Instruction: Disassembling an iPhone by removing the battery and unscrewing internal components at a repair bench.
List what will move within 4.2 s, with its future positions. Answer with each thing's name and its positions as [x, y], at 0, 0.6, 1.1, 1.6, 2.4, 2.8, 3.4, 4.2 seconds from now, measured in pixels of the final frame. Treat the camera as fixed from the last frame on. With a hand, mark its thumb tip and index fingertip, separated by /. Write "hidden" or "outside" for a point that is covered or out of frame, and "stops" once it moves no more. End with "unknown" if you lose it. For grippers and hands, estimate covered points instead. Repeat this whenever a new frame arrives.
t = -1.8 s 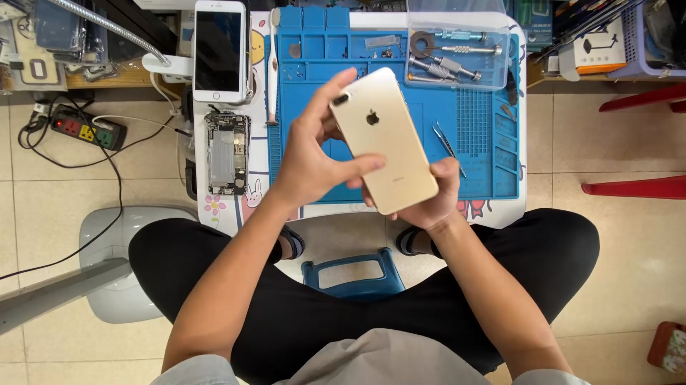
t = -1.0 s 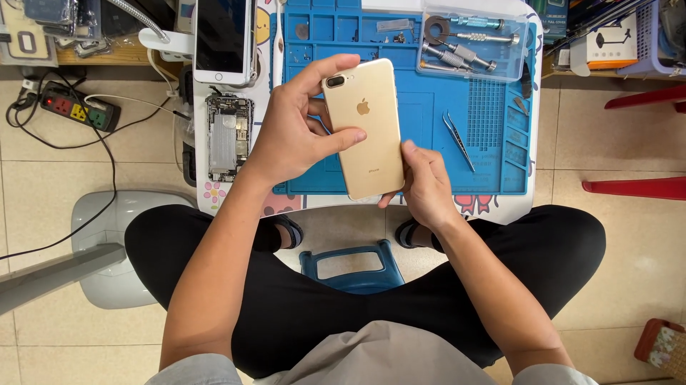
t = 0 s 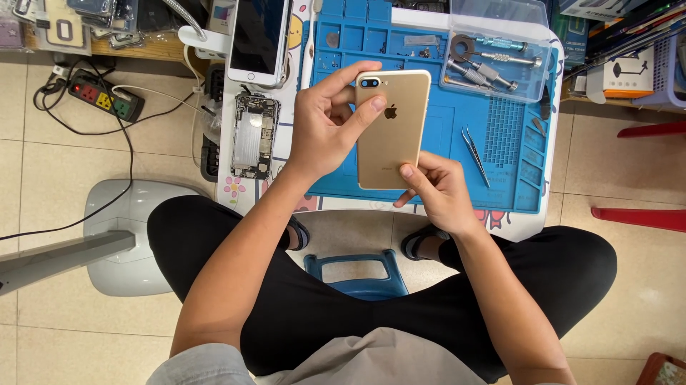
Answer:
gold iPhone housing: [391, 129] [399, 126] [391, 137] [392, 137] [395, 143] [398, 144] stops
left hand: [380, 99]/[379, 69] [413, 104]/[428, 113] [390, 93]/[401, 102] [398, 119]/[406, 104] [380, 124]/[392, 107] [381, 129]/[394, 108] [380, 130]/[393, 113] [394, 136]/[408, 100]
right hand: [404, 169]/[386, 157] [386, 175]/[394, 160] [381, 194]/[386, 176] [377, 200]/[392, 173] [413, 156]/[414, 142] [412, 159]/[415, 145] [412, 160]/[414, 150] [415, 152]/[416, 145]

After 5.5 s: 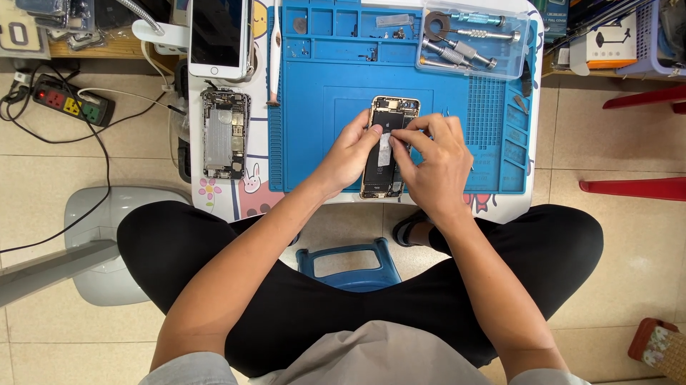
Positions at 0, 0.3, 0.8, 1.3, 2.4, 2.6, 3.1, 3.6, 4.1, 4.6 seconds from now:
gold iPhone housing: [390, 147] [388, 149] [386, 148] [382, 150] [383, 152] [384, 151] [385, 150] [383, 147] [373, 140] [363, 136]
black phone battery with white tape: [384, 148] [384, 148] [384, 148] [377, 149] [375, 151] [376, 151] [378, 151] [385, 146] [396, 137] [396, 131]
left hand: [380, 126]/[396, 109] [379, 124]/[380, 116] [371, 118]/[379, 114] [370, 122]/[380, 114] [372, 121]/[386, 114] [373, 125]/[385, 121] [376, 123]/[388, 118] [372, 118]/[385, 111] [374, 135]/[370, 108] [363, 132]/[348, 97]
right hand: [396, 135]/[394, 137] [396, 137]/[395, 139] [362, 148]/[385, 155] [369, 148]/[377, 160] [373, 148]/[378, 158] [375, 145]/[379, 158] [380, 145]/[381, 156] [392, 137]/[390, 151] [418, 126]/[418, 144] [423, 124]/[424, 141]

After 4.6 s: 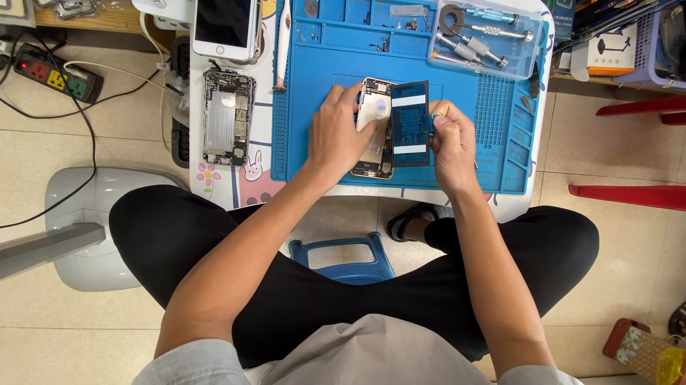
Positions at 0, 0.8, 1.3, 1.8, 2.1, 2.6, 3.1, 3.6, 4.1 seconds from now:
black phone battery with white tape: [411, 124] [410, 117] [407, 105] [406, 110] [406, 113] [411, 118] [399, 102] [407, 93] [402, 98]
left hand: [373, 124]/[361, 87] [408, 116]/[409, 100] [402, 108]/[406, 92] [411, 113]/[412, 96] [410, 112]/[411, 100] [410, 117]/[420, 103] [404, 107]/[398, 84] [409, 122]/[387, 80] [409, 127]/[410, 77]
right hand: [437, 119]/[437, 137] [428, 113]/[428, 131] [437, 116]/[424, 116] [430, 129]/[426, 128] [428, 132]/[425, 131] [417, 143]/[423, 132] [420, 131]/[417, 127] [408, 128]/[413, 124] [423, 134]/[419, 136]

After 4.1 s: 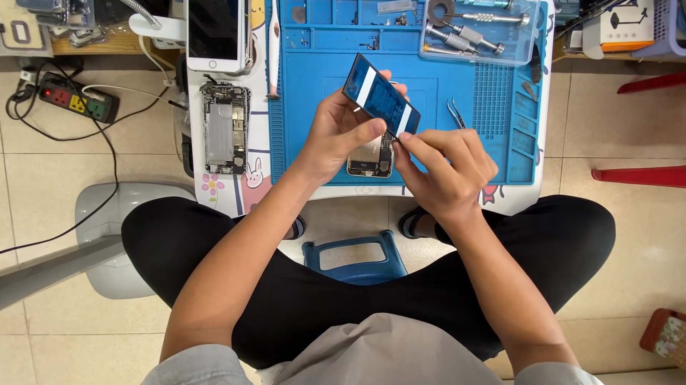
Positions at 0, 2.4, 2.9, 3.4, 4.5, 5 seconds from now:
gold iPhone housing: [371, 133] [371, 133] [371, 133] [370, 126] [391, 80] [391, 87]
black phone battery with white tape: [382, 98] hidden hidden hidden [210, 26] [210, 26]
right hand: [406, 133]/[401, 136] [376, 174]/[374, 152] [375, 175]/[372, 165] [370, 173]/[378, 164] [382, 161]/[416, 99] [375, 172]/[406, 115]

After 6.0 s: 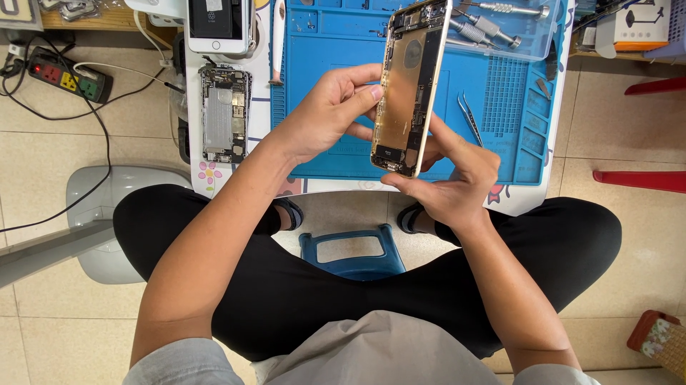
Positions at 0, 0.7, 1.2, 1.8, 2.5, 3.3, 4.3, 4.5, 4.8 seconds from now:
gold iPhone housing: [411, 87] [404, 93] [398, 69] [373, 90] [385, 103] [392, 131] [391, 136] [390, 136] [385, 128]
left hand: [386, 90]/[411, 80] [386, 89]/[410, 71] [381, 83]/[385, 62] [390, 100]/[374, 71] [390, 109]/[377, 97] [385, 87]/[395, 85] [387, 93]/[400, 89] [385, 90]/[395, 86] [381, 101]/[377, 68]
right hand: [383, 178]/[428, 112] [378, 178]/[412, 127] [411, 126]/[407, 102] [399, 135]/[389, 118] [407, 125]/[400, 118] [421, 120]/[427, 103] [420, 126]/[427, 109] [417, 121]/[423, 105] [411, 115]/[412, 104]

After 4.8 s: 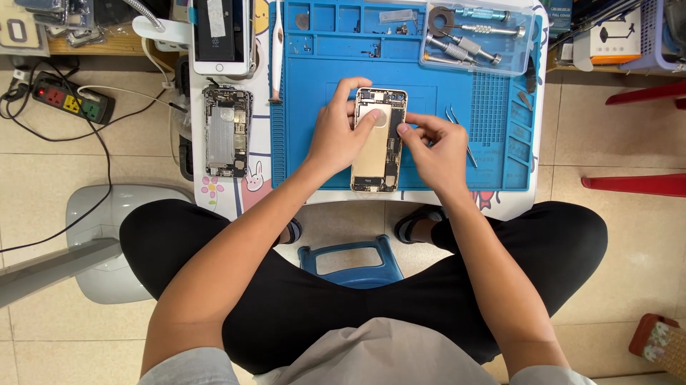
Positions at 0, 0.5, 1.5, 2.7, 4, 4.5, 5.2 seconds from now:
gold iPhone housing: [378, 140] [375, 135] [374, 137] [387, 131] [395, 130] [398, 133] [389, 134]
gray-handled precision screwdriver: [475, 49] [475, 49] [475, 49] [475, 49] [496, 51] [458, 79] [425, 92]
curved metal tweezers: [462, 137] [462, 137] [456, 133] [478, 132] [478, 132] hidden hidden
left hand: [374, 115]/[369, 86] [373, 110]/[369, 83] [373, 113]/[362, 85] [386, 180]/[388, 152] [403, 134]/[393, 102] [403, 137]/[401, 98] [397, 137]/[389, 99]
right hand: [403, 127]/[403, 118] [400, 123]/[402, 114] [461, 149]/[465, 144] [485, 112]/[491, 112] [491, 55]/[497, 44] [452, 83]/[452, 76] [416, 99]/[403, 99]

